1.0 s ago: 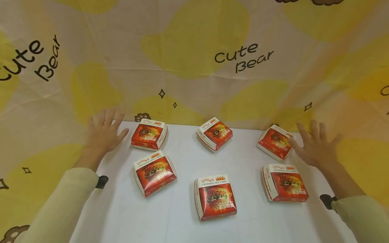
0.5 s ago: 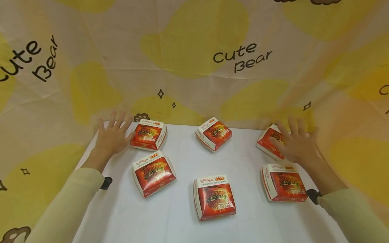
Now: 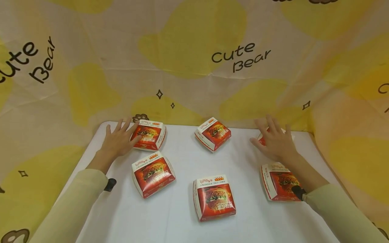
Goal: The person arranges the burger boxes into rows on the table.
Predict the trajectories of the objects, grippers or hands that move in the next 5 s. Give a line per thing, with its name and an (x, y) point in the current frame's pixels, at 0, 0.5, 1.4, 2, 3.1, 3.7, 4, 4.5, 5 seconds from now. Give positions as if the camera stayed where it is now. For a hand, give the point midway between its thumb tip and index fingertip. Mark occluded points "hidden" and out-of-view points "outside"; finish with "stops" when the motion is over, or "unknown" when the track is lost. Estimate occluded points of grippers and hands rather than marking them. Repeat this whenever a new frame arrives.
red and white burger box: (148, 136) (149, 135) (155, 136) (162, 137) (173, 145) (179, 146) stops
left hand: (136, 130) (140, 131) (148, 132) (154, 134) (165, 141) (170, 146) stops
right hand: (251, 130) (236, 129) (214, 130) (204, 134) (194, 140) (188, 146) (186, 145) (188, 145) (186, 148)

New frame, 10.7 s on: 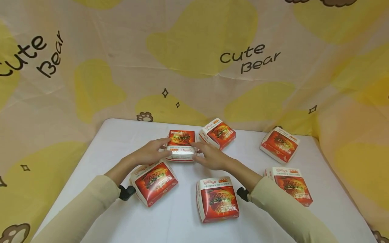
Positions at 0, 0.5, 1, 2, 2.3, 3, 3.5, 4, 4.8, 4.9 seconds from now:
red and white burger box: (154, 183) (154, 183) (154, 183) (154, 182) (157, 184) (162, 188) (165, 189) (167, 189) (172, 187) (172, 187)
left hand: (169, 146) (169, 146) (167, 145) (151, 167) (153, 169) (156, 169) (158, 174) (158, 174) (162, 176) (162, 176)

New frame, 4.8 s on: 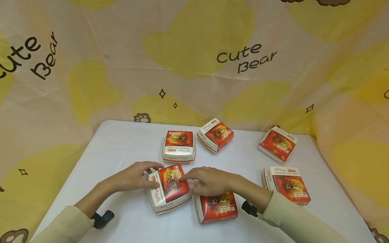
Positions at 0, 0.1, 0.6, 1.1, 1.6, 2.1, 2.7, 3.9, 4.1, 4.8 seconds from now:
left hand: (160, 177) (160, 177) (161, 175) (160, 175) (159, 173) (159, 175) (161, 177) (161, 173) (164, 170) (199, 206)
right hand: (182, 186) (182, 186) (181, 183) (184, 183) (182, 182) (184, 180) (182, 179) (186, 177) (193, 174) (210, 181)

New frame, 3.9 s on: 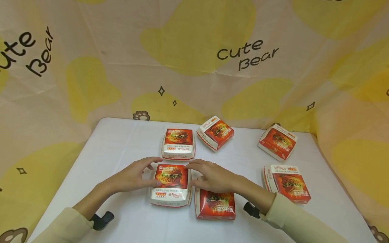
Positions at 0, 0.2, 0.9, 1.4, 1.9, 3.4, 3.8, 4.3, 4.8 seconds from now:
red and white burger box: (215, 198) (215, 198) (215, 198) (217, 195) (218, 192) (219, 187) (218, 184) stops
left hand: (160, 172) (164, 168) (198, 205) (204, 213) (205, 207) (210, 192) (208, 188) (206, 185) (207, 184)
right hand: (185, 176) (193, 173) (210, 179) (213, 177) (211, 176) (214, 172) stops

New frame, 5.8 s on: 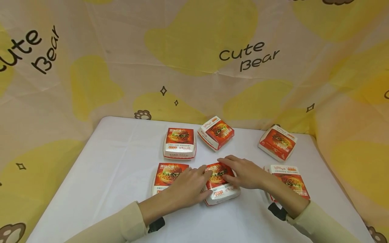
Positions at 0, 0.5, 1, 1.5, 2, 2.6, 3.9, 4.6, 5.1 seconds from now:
left hand: (210, 183) (210, 183) (210, 184) (210, 185) (211, 184) (210, 148) (208, 134) (212, 141) (215, 143)
right hand: (218, 171) (220, 172) (222, 174) (223, 175) (222, 174) (224, 145) (223, 133) (225, 132) (227, 133)

